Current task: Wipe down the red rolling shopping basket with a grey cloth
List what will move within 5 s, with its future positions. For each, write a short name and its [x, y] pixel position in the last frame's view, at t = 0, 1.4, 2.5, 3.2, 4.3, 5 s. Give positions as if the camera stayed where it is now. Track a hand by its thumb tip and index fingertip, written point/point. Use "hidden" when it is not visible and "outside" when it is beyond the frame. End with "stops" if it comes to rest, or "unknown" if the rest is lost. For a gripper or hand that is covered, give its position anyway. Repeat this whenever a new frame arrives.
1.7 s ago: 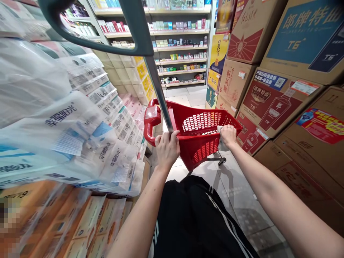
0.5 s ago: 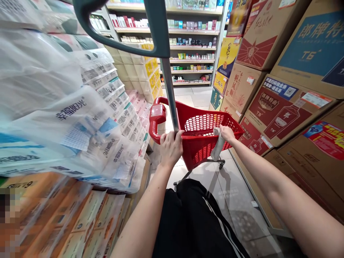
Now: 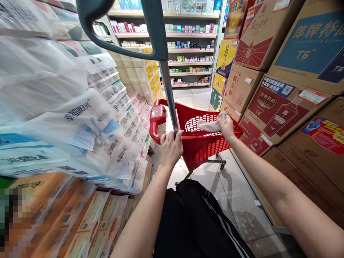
red rolling shopping basket: [196, 134] [196, 138] [192, 139] stops
grey cloth: [211, 125] [179, 139] [190, 144] [191, 164] [182, 155] [184, 143]
left hand: [181, 140]/[184, 132] [170, 142]/[167, 135] [175, 143]/[168, 145] [175, 142]/[169, 145] [168, 143]/[171, 139] [162, 145]/[167, 142]
right hand: [219, 118]/[219, 118] [180, 146]/[176, 137] [187, 152]/[186, 146] [183, 168]/[184, 167] [186, 152]/[188, 150] [186, 140]/[184, 143]

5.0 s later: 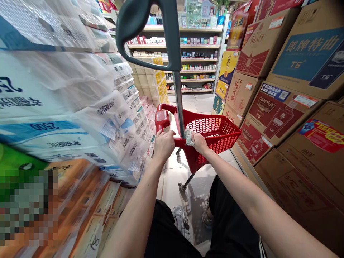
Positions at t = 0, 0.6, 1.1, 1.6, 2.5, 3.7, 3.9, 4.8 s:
red rolling shopping basket: [198, 134] [199, 136] [200, 133] [201, 136] [195, 131] [190, 132] [190, 132] [186, 132]
grey cloth: [189, 137] [181, 139] [179, 110] [185, 140] [187, 139] [184, 140] [188, 139] [191, 137]
left hand: [171, 136]/[175, 135] [172, 137]/[175, 132] [172, 138]/[175, 131] [173, 138]/[176, 131] [176, 134]/[175, 136] [172, 133]/[172, 128] [168, 132]/[172, 134] [172, 133]/[174, 134]
right hand: [191, 135]/[189, 138] [183, 137]/[182, 135] [180, 108]/[180, 105] [184, 138]/[186, 136] [187, 135]/[186, 136] [184, 139]/[184, 137] [189, 135]/[183, 135] [193, 135]/[187, 134]

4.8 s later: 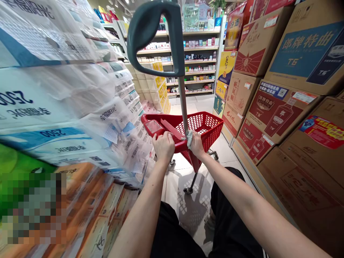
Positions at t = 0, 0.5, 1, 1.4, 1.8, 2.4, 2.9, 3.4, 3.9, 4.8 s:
red rolling shopping basket: [184, 133] [181, 131] [177, 130] [180, 130] [182, 129] [185, 129] stops
grey cloth: [190, 138] [187, 142] [190, 141] [197, 143] [202, 145] [199, 130] [201, 131] [208, 101] [206, 129] hidden
left hand: [170, 135]/[173, 136] [172, 136]/[173, 137] [173, 139]/[176, 136] [181, 139]/[183, 136] [187, 138]/[189, 135] [190, 137]/[191, 133] [182, 133]/[184, 135] [189, 135]/[191, 138] [188, 134]/[190, 136] [180, 128]/[180, 128]
right hand: [191, 136]/[186, 136] [183, 143]/[191, 137] [193, 138]/[194, 137] [199, 142]/[199, 140] [205, 142]/[201, 139] [198, 128]/[198, 125] [199, 131]/[198, 130] [210, 98]/[208, 98] [204, 127]/[203, 127] unknown

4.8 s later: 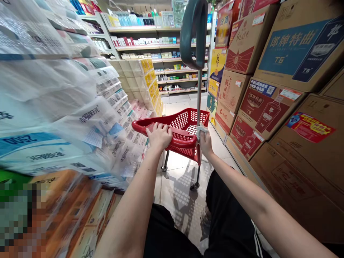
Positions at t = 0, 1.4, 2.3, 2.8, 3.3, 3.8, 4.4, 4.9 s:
grey cloth: hidden [183, 139] [204, 132] [204, 139] [200, 142] [198, 123] [189, 126] [180, 127]
left hand: [170, 129]/[171, 129] [173, 128]/[173, 128] [174, 128]/[173, 128] [176, 129]/[173, 129] [178, 129]/[174, 128] [170, 131]/[166, 138] [176, 132]/[172, 138] [177, 132]/[173, 139]

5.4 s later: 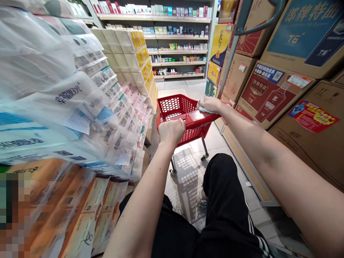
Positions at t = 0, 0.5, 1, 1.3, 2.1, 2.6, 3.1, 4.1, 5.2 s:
red rolling shopping basket: [184, 120] [187, 121] [188, 121] [188, 121] [189, 120] [190, 119] [192, 118] stops
grey cloth: [202, 107] [188, 113] [188, 112] [191, 115] [179, 128] [189, 120] [214, 107] [217, 109] [224, 115]
left hand: [181, 120]/[177, 127] [183, 119]/[177, 126] [174, 119]/[172, 128] [173, 119]/[171, 126] [164, 116]/[170, 116] [170, 118]/[174, 120] [173, 118]/[177, 122] [171, 121]/[174, 128] [170, 123]/[173, 131]
right hand: [200, 105]/[203, 108] [189, 112]/[191, 113] [188, 110]/[192, 115] [187, 125]/[185, 117] [178, 129]/[178, 124] [194, 123]/[191, 119] [213, 104]/[214, 108] [217, 106]/[216, 110] [226, 117]/[220, 110]

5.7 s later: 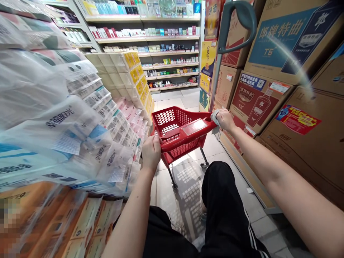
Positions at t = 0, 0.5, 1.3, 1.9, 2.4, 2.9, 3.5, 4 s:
red rolling shopping basket: [181, 131] [180, 133] [178, 133] [178, 135] [180, 136] [179, 138] [176, 138] [175, 138]
grey cloth: [208, 125] [204, 124] [177, 144] [166, 149] [174, 150] [198, 150] [193, 143] [213, 139]
left hand: [157, 139]/[162, 145] [161, 139]/[165, 145] [155, 139]/[162, 139] [148, 143]/[156, 134] [152, 142]/[161, 136] [169, 143]/[174, 144] [177, 143]/[180, 144] [184, 143]/[188, 138]

